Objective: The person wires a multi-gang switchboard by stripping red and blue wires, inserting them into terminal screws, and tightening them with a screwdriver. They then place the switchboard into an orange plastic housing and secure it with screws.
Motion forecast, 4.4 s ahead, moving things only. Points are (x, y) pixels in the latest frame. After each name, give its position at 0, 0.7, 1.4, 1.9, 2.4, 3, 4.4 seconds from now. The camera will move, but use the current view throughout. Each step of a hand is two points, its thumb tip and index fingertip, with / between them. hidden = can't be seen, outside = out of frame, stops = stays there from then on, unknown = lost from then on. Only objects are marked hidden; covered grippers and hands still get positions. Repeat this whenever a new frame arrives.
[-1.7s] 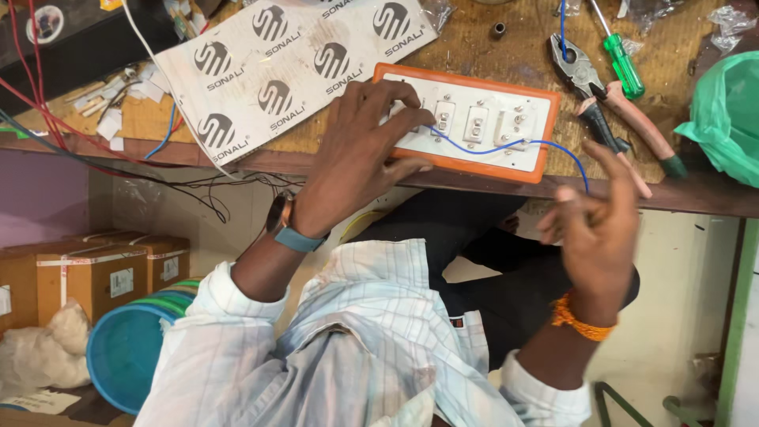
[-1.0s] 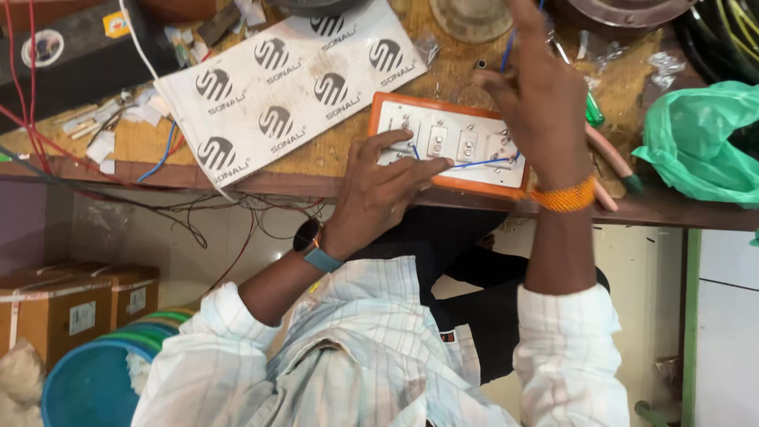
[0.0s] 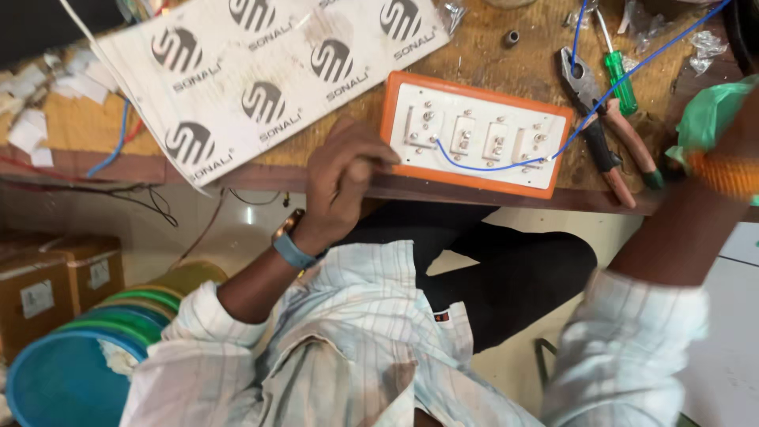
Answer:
pliers with pink and black handles: (600, 114) (600, 114) (600, 114) (600, 114) (600, 114) (656, 217) (555, 198)
short red wire piece: hidden (483, 162) (497, 162) (508, 180) (559, 255) (499, 199) (516, 175)
long red wire: hidden (701, 96) (716, 94) (751, 129) (753, 249) outside (755, 154)
left hand: (371, 164)/(385, 153) (456, 172)/(462, 150) (447, 161)/(450, 149) (472, 177)/(491, 157) (536, 253)/(549, 251) (511, 207)/(518, 199) (541, 199)/(538, 174)

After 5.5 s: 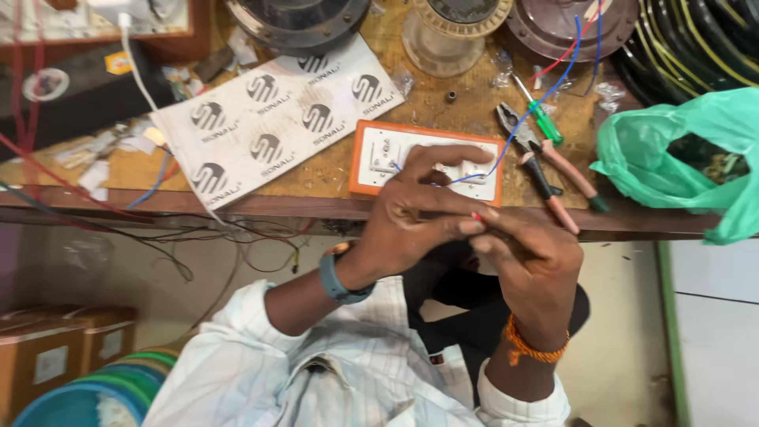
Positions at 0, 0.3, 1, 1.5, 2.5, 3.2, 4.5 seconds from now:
short red wire piece: (477, 217) (534, 422) (589, 392) (634, 367) (561, 306) (561, 307) (545, 296)
left hand: (478, 235)/(487, 216) (425, 279)/(471, 241) (383, 273)/(428, 279) (412, 281)/(427, 291) (525, 296)/(526, 289) (513, 296)/(517, 286) (507, 283)/(512, 269)
right hand: (485, 234)/(492, 214) (526, 390)/(540, 386) outside (636, 347)/(635, 343) (537, 298)/(545, 291) (533, 306)/(540, 290) (518, 280)/(529, 278)

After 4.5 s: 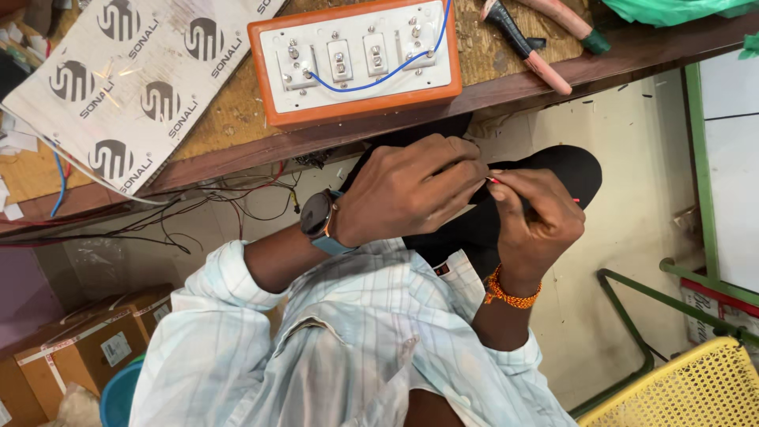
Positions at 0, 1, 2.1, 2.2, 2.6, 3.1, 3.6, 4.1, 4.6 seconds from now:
short red wire piece: (522, 190) (488, 175) (464, 178) (463, 178) (442, 201) (530, 263) (595, 332) (568, 330) (587, 346)
left hand: (472, 187)/(471, 169) (477, 167)/(487, 160) (455, 177)/(462, 172) (452, 175)/(458, 172) (443, 152)/(456, 157) (469, 181)/(517, 198) (395, 137)/(439, 187) (388, 138)/(427, 186) (370, 149)/(421, 189)
right hand: (490, 177)/(503, 171) (494, 178)/(481, 177) (465, 181)/(448, 187) (459, 178)/(445, 185) (446, 236)/(450, 201) (519, 257)/(526, 245) (591, 394)/(584, 362) (639, 369)/(623, 349) (677, 378)/(681, 371)

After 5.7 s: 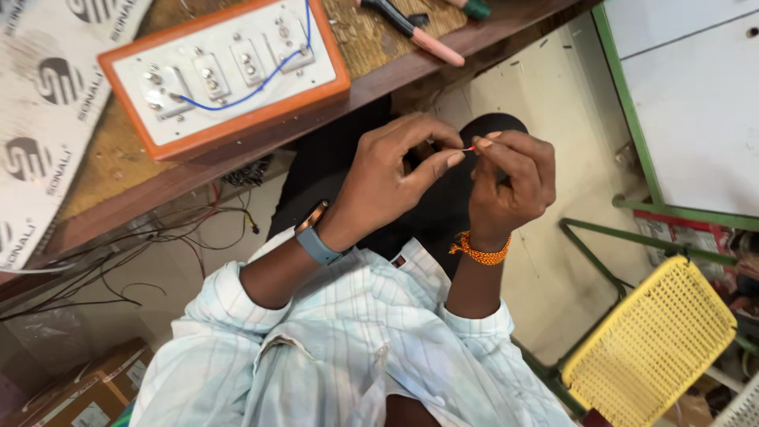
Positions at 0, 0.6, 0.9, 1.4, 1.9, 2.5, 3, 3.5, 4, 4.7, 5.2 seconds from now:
short red wire piece: (477, 148) (473, 178) (467, 176) (441, 170) (418, 163) (423, 144) (424, 141) (412, 150) (404, 155) hidden hidden
left hand: (462, 161)/(456, 140) (456, 184)/(453, 177) (454, 180)/(452, 172) (435, 180)/(439, 152) (409, 184)/(393, 171) (419, 160)/(402, 148) (405, 128)/(423, 128) (401, 147)/(408, 145) (392, 158)/(398, 151) (369, 161)/(372, 166) (354, 175)/(365, 155)
right hand: (483, 134)/(485, 141) (476, 185)/(487, 169) (458, 175)/(481, 164) (453, 149)/(457, 154) (420, 159)/(419, 152) (432, 149)/(423, 140) (441, 136)/(423, 139) (417, 149)/(400, 156) (406, 148)/(389, 153) (371, 168)/(368, 166) (362, 169)/(359, 162)

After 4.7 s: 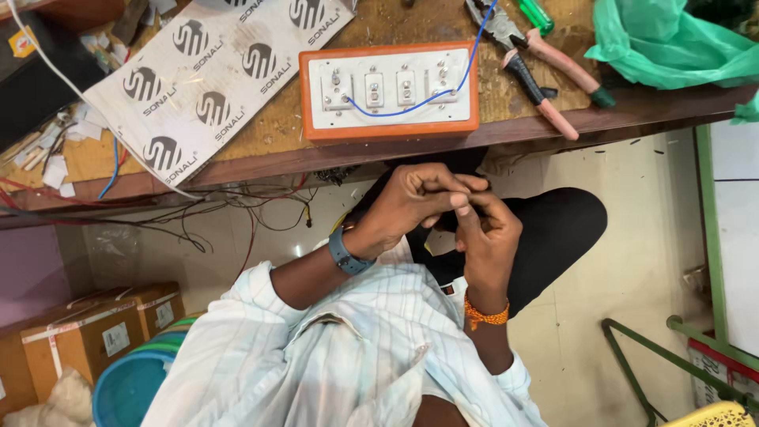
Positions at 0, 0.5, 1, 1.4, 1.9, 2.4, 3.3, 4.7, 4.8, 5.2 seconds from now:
green-handled screwdriver: (530, 7) (530, 7) (530, 7) (530, 7) outside outside (442, 71) (394, 70) (390, 74) (394, 68)
left hand: (462, 195)/(460, 199) (447, 201)/(461, 188) (367, 100)/(361, 68) (381, 92)/(377, 83) (389, 89)/(381, 79) (388, 93)/(379, 85) (396, 93)/(386, 84) (393, 93)/(382, 86) stops
right hand: (460, 201)/(454, 199) (450, 199)/(447, 193) (555, 55)/(556, 53) (536, 22)/(546, 1) (541, 12)/outside outside (422, 62)/(456, 23) (393, 72)/(373, 29) (395, 73)/(381, 43) (377, 60)/(394, 25)

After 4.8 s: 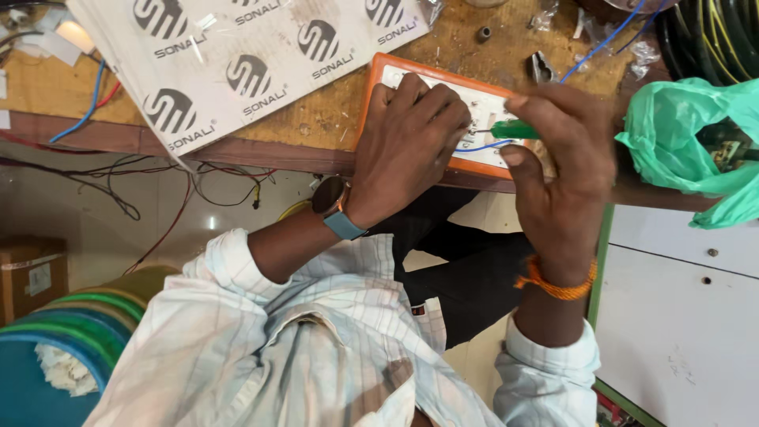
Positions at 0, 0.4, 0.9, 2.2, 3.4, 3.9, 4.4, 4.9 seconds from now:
green-handled screwdriver: (503, 129) (521, 130) (531, 124) (519, 129) (525, 169) (482, 159) (486, 145) (484, 141)
short red wire piece: hidden hidden hidden hidden (422, 130) (428, 145) (452, 127) (450, 127)
left hand: (463, 131)/(457, 121) (462, 135)/(456, 126) (458, 136)/(456, 129) (460, 137)/(461, 130) (383, 140)/(381, 111) (405, 143)/(434, 116) (430, 138)/(455, 75) (424, 137)/(431, 101)
right hand: (517, 135)/(530, 107) (529, 128)/(549, 94) (546, 120)/(565, 82) (516, 132)/(539, 104) (491, 149)/(499, 131) (439, 151)/(446, 128) (467, 136)/(468, 125) (463, 135)/(465, 127)

